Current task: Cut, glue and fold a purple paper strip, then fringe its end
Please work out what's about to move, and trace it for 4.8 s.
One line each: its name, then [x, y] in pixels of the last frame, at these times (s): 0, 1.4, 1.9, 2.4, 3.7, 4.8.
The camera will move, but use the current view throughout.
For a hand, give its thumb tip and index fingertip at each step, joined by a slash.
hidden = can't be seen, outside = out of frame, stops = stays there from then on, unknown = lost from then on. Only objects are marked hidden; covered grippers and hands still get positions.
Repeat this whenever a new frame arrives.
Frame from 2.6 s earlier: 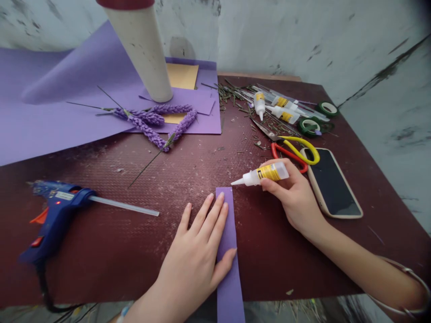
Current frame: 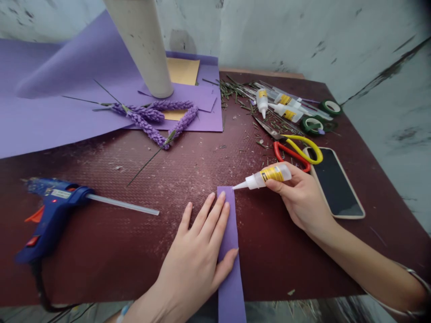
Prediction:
small white glue bottle with yellow label: [268, 176] [268, 177] [268, 179] [268, 181] [267, 191] [268, 193]
right hand: [263, 179]/[267, 173] [261, 181]/[266, 171] [260, 184]/[266, 173] [259, 189]/[265, 178] [260, 197]/[263, 187] [260, 200]/[262, 187]

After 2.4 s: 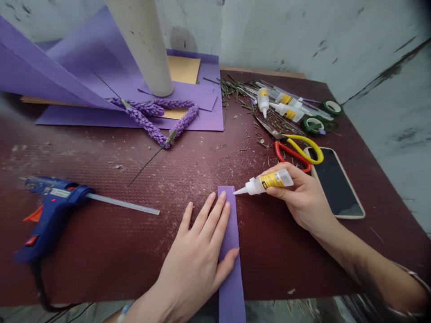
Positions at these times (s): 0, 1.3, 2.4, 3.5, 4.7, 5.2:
small white glue bottle with yellow label: [269, 181] [269, 191] [270, 192] [270, 191] [270, 189] [269, 185]
right hand: [261, 188]/[266, 177] [262, 197]/[265, 187] [262, 200]/[264, 187] [262, 198]/[267, 187] [262, 196]/[267, 186] [262, 192]/[266, 182]

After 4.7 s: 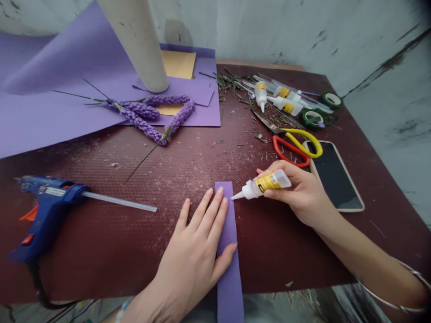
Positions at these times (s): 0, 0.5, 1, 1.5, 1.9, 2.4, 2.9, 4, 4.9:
purple paper strip: [228, 254] [228, 254] [228, 255] [224, 245] [228, 233] stops
small white glue bottle with yellow label: [267, 183] [266, 179] [273, 182] [277, 176] [271, 170] [266, 168] [264, 164] [264, 167] [264, 173]
left hand: [233, 237]/[228, 200] [234, 238]/[228, 200] [234, 237]/[226, 202] [233, 252]/[226, 211] [229, 229]/[228, 195] [229, 238]/[229, 197] stops
right hand: [259, 191]/[264, 180] [260, 186]/[264, 176] [271, 189]/[270, 178] [277, 182]/[275, 171] [268, 175]/[268, 160] [261, 172]/[264, 165] [258, 166]/[264, 160] [257, 171]/[265, 164] [258, 180]/[265, 172]

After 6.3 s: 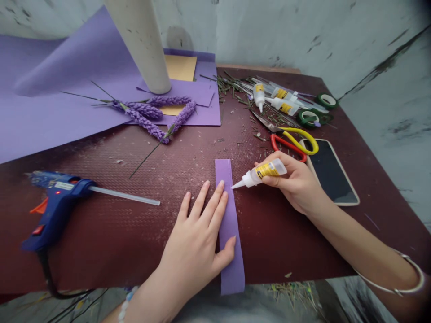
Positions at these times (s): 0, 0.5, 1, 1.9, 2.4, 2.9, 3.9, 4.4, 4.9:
small white glue bottle with yellow label: [264, 172] [273, 166] [272, 162] [265, 163] [265, 172] [264, 167] [266, 169] [266, 179] [266, 173]
left hand: [230, 231]/[229, 192] [233, 229]/[228, 198] [239, 232]/[227, 192] stops
right hand: [258, 178]/[265, 171] [273, 167]/[273, 166] [269, 166]/[270, 159] [259, 166]/[266, 161] [258, 180]/[265, 171] [257, 175]/[267, 165] [258, 177]/[268, 168] [260, 186]/[265, 176] [259, 180]/[266, 171]

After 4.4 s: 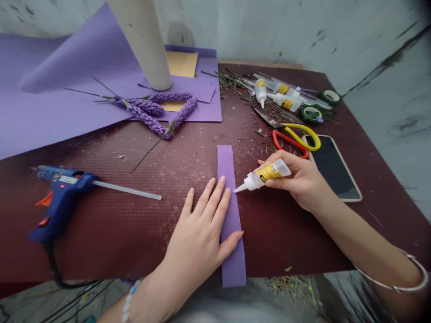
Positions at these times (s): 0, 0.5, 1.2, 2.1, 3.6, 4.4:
small white glue bottle with yellow label: [267, 174] [267, 168] [276, 163] [267, 179] [282, 164] [287, 162]
left hand: [241, 228]/[231, 188] [241, 227]/[231, 189] [240, 228]/[228, 190] [222, 210]/[223, 195] [191, 207]/[200, 206] [189, 210]/[191, 223]
right hand: [260, 181]/[266, 171] [260, 175]/[268, 166] [276, 162]/[276, 160] [270, 182]/[264, 177] [282, 161]/[274, 161] [301, 148]/[281, 160]

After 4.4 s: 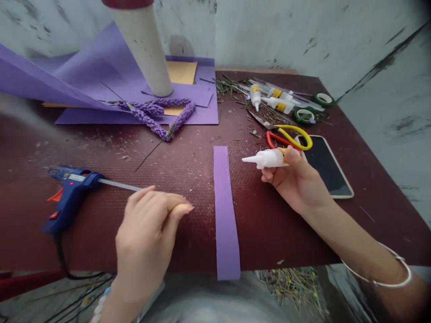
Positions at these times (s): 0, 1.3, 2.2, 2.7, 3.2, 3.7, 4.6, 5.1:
purple paper strip: [225, 213] [226, 213] [225, 212] [225, 213] [226, 215] [226, 222] stops
small white glue bottle with yellow label: [274, 159] [270, 159] [276, 153] [261, 159] [260, 164] [256, 164] [258, 168] [256, 171]
left hand: [184, 202]/[186, 215] [224, 231]/[225, 216] [238, 223]/[223, 191] [237, 224]/[225, 189] [236, 222]/[225, 187] stops
right hand: [285, 145]/[269, 157] [278, 148]/[272, 157] [266, 160]/[277, 146] [255, 163]/[257, 156] [252, 167]/[258, 162] [251, 166]/[257, 164] [250, 170]/[257, 165] [249, 176]/[253, 167]

